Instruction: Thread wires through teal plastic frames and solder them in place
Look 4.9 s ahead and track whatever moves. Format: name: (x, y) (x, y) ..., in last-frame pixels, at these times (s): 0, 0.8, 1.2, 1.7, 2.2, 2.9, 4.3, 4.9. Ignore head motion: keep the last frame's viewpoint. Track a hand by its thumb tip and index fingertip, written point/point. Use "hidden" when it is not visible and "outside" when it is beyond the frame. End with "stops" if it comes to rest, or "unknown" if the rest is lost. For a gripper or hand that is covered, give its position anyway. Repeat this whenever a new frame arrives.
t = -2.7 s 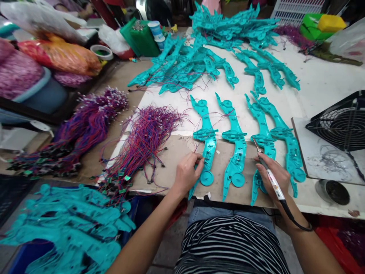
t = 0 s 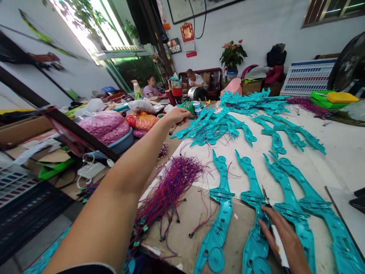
white soldering iron: (278, 241) (361, 267) outside (341, 231) (275, 203) outside hidden outside
thin red and purple wire: hidden (208, 117) (227, 118) (277, 183) (258, 210) (285, 217) (255, 198) (245, 188)
left hand: (192, 115)/(191, 118) (212, 100)/(214, 105) (227, 103)/(229, 109) (282, 190)/(271, 183) (268, 230)/(259, 231) (260, 234)/(252, 232) (268, 238)/(262, 240) (267, 225)/(267, 227)
right hand: (261, 221)/(261, 208) (322, 221)/(318, 203) (331, 220)/(327, 203) (290, 204)/(297, 187) (259, 192)/(256, 185) outside/(336, 258) unknown

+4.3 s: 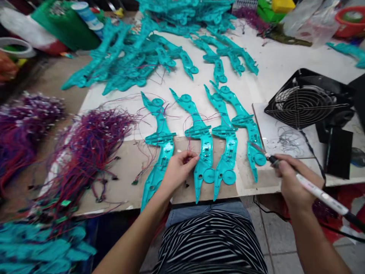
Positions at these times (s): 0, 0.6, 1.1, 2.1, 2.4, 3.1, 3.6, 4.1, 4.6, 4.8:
white soldering iron: hidden (245, 184) (240, 181) (247, 179) (245, 179) (251, 174) (231, 154) (221, 160) (238, 184) (244, 196)
thin red and purple wire: (188, 129) (181, 125) (180, 125) (180, 125) (180, 125) (180, 124) (181, 121) (179, 119) (177, 129) (177, 131)
left hand: (200, 157)/(198, 160) (203, 148)/(203, 150) (203, 149)/(204, 150) (204, 149)/(203, 151) (204, 149)/(204, 151) (204, 149)/(203, 152) (205, 149)/(203, 151) (197, 149)/(194, 138) (200, 158)/(202, 159) (201, 158)/(203, 159)

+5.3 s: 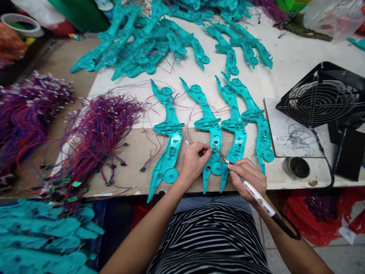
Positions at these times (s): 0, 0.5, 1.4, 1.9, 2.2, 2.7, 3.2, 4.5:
white soldering iron: (253, 191) (254, 191) (245, 163) (260, 188) (256, 188) (266, 181) (248, 166) (247, 165)
teal plastic frame: (212, 130) (212, 130) (212, 130) (212, 130) (212, 130) (212, 130) (212, 130) (169, 131)
left hand: (209, 150)/(211, 152) (210, 150)/(212, 152) (209, 150)/(211, 152) (210, 149)/(211, 152) (210, 149)/(211, 152) (210, 149)/(211, 152) (210, 149)/(210, 153) (171, 156)/(167, 141)
right hand: (231, 172)/(224, 169) (232, 172)/(225, 169) (235, 150)/(236, 138) (237, 169)/(231, 166) (234, 169)/(227, 168) (246, 164)/(242, 156) (237, 152)/(238, 140) (236, 153)/(239, 140)

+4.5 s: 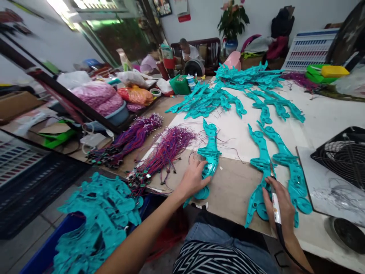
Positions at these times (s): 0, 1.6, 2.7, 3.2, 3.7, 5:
white soldering iron: (275, 204) (271, 202) (277, 181) (274, 201) (275, 265) (272, 218)
thin red and purple wire: hidden (207, 73) (247, 171) (240, 163) stops
left hand: (208, 175)/(207, 163) (211, 53)/(209, 57) (246, 172)/(240, 174) (248, 188)/(251, 189) (248, 184)/(247, 186) (250, 188)/(249, 191)
right hand: (263, 188)/(268, 176) (261, 186)/(262, 175) (254, 169)/(256, 160) (255, 184)/(258, 178) (253, 235)/(257, 229) (261, 200)/(262, 192)

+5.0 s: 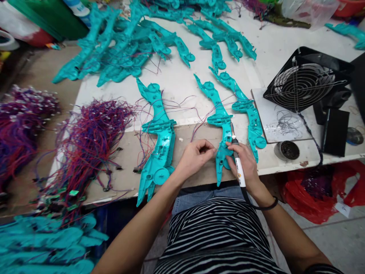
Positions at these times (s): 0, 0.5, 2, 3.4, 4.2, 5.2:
white soldering iron: (239, 167) (254, 164) (266, 184) (339, 172) (339, 173) (277, 170)
thin red and purple wire: (198, 124) (203, 121) (202, 120) (208, 115) (203, 113) (201, 114)
left hand: (215, 150)/(214, 153) (227, 146)/(225, 149) (226, 140)/(222, 143) (230, 141)/(223, 144) (227, 133)/(226, 135) (229, 135)/(227, 138)
right hand: (228, 155)/(227, 149) (239, 148)/(240, 141) (247, 165)/(241, 160) (317, 148)/(308, 146) (307, 148)/(299, 142) (254, 151)/(248, 147)

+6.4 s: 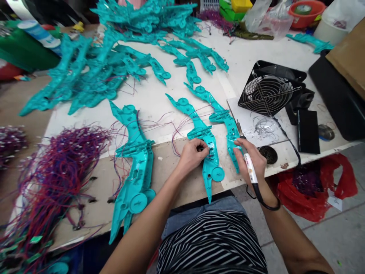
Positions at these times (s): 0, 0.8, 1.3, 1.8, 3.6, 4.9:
white soldering iron: (249, 164) (236, 147) (239, 145) (232, 143) (215, 148) (203, 125)
teal plastic frame: (205, 138) (205, 138) (205, 138) (192, 141) (133, 154) (133, 154)
thin red and purple wire: (177, 129) (171, 141) (176, 138) hidden hidden hidden
left hand: (206, 149)/(206, 150) (181, 115)/(183, 116) (181, 141)/(183, 142) (200, 163)/(191, 146) (21, 36)/(6, 42) (195, 150)/(185, 153)
right hand: (235, 150)/(235, 139) (228, 139)/(227, 129) (230, 137)/(228, 125) (224, 139)/(223, 125) (203, 147)/(206, 136) (194, 124)/(182, 113)

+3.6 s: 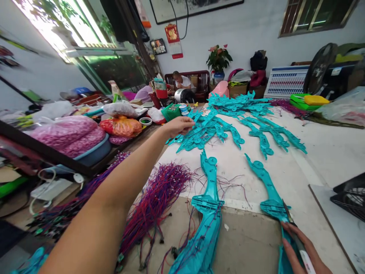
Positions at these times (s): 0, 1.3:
white soldering iron: (304, 255) (313, 230)
left hand: (197, 126)/(192, 128) (294, 257)/(275, 249)
right hand: (283, 242)/(285, 224) (299, 222)/(291, 207)

